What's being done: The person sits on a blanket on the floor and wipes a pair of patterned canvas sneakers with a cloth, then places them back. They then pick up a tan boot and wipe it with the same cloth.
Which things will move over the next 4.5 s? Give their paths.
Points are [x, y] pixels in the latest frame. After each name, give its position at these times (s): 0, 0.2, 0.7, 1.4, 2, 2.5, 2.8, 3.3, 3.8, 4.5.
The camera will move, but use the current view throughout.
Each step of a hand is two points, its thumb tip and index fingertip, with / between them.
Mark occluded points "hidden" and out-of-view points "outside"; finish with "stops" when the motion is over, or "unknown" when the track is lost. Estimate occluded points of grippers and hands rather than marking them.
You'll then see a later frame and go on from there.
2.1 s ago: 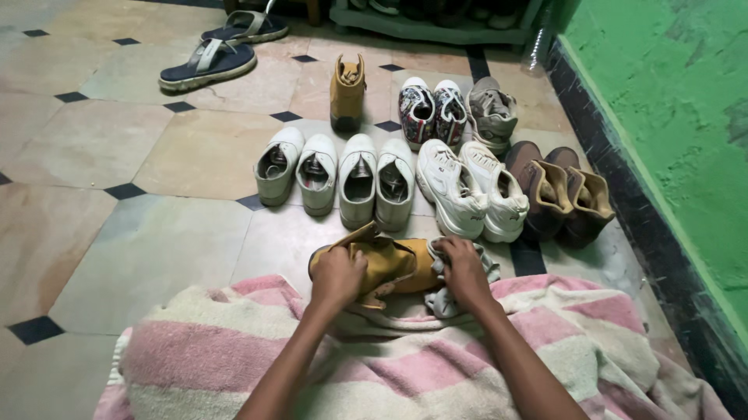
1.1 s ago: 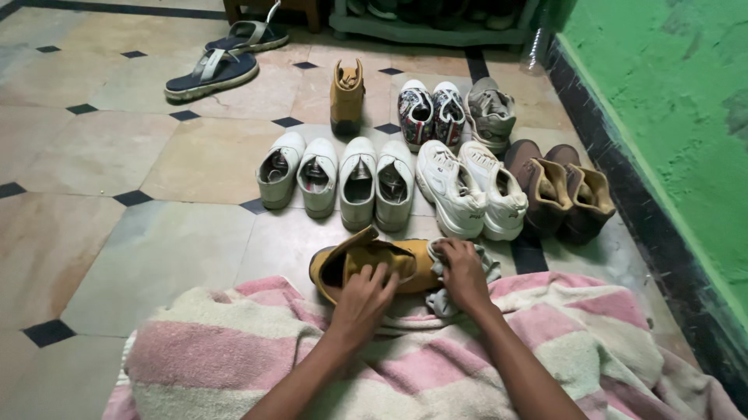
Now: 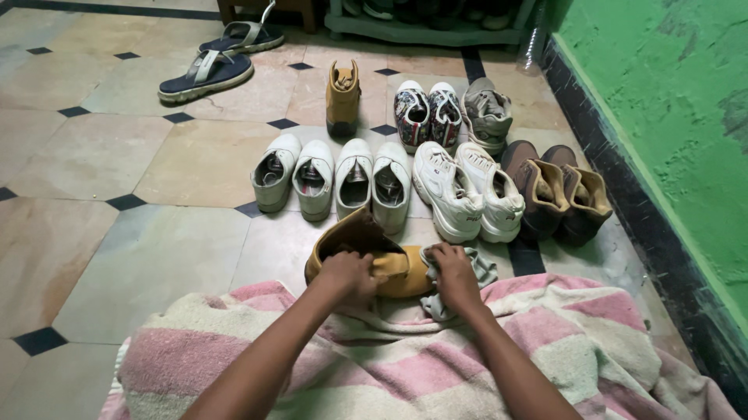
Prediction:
tan boot: [376, 264] [375, 264] [376, 265] [377, 285] [366, 273] [357, 272] [358, 273] [359, 269] [373, 265] [364, 277]
pale grey-green cloth: [452, 287] [452, 288] [453, 287] [449, 277] [442, 261] [427, 257] [429, 262] [432, 261] [437, 289] [421, 260]
left hand: [386, 280]/[367, 263] [386, 285]/[369, 266] [385, 283]/[369, 262] [328, 289]/[351, 263] [326, 271]/[337, 249] [324, 262]/[334, 244] [340, 251]/[335, 237] [337, 261]/[336, 241] [324, 287]/[316, 243] [331, 302]/[321, 288]
right hand: [441, 273]/[428, 254] [441, 272]/[428, 254] [437, 274]/[426, 252] [444, 251]/[444, 233] [407, 266]/[390, 249] [394, 276]/[378, 260] [385, 262]/[369, 242] [399, 238]/[389, 220] [437, 238]/[435, 217] [375, 263]/[360, 248]

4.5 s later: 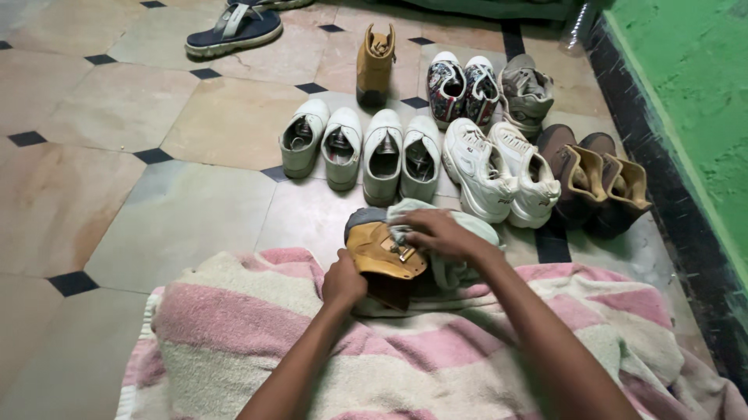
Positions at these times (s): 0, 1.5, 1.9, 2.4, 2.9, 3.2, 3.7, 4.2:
tan boot: [389, 253] [392, 245] [390, 245] [386, 246] [393, 244] [392, 244] [390, 247] [409, 249]
pale grey-green cloth: [453, 241] [462, 255] [458, 257] [448, 259] [459, 257] [463, 252] [457, 253] [426, 246]
left hand: [355, 275]/[345, 260] [348, 264]/[344, 252] [346, 263]/[342, 253] [349, 263]/[344, 252] [352, 262]/[347, 251] [354, 262]/[347, 250] [356, 257]/[355, 244] [363, 251]/[361, 239]
right hand: [405, 240]/[391, 223] [432, 238]/[424, 222] [421, 238]/[413, 225] [411, 233]/[388, 232] [428, 219]/[409, 204] [410, 232]/[398, 219] [398, 234]/[380, 219] [375, 248]/[361, 238]

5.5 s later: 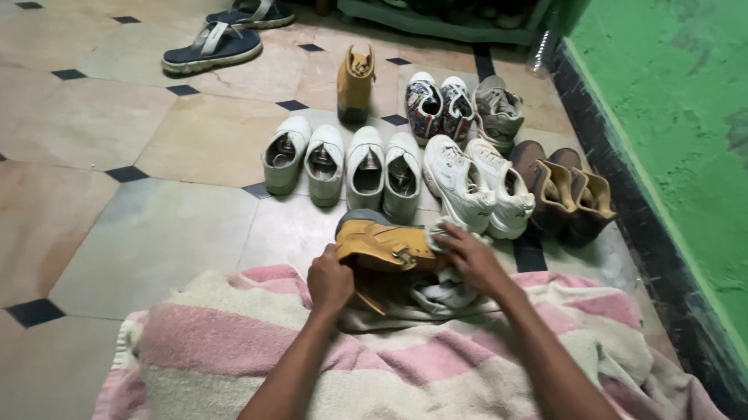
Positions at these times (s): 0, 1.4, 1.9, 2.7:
pale grey-green cloth: [451, 266] [452, 271] [427, 274] [432, 258]
left hand: [337, 265]/[336, 258] [360, 261]/[359, 243] [338, 228]/[331, 227] [343, 228]/[336, 228]
right hand: [454, 255]/[430, 234] [453, 249]/[444, 227] [415, 272]/[410, 252] [438, 262]/[451, 249]

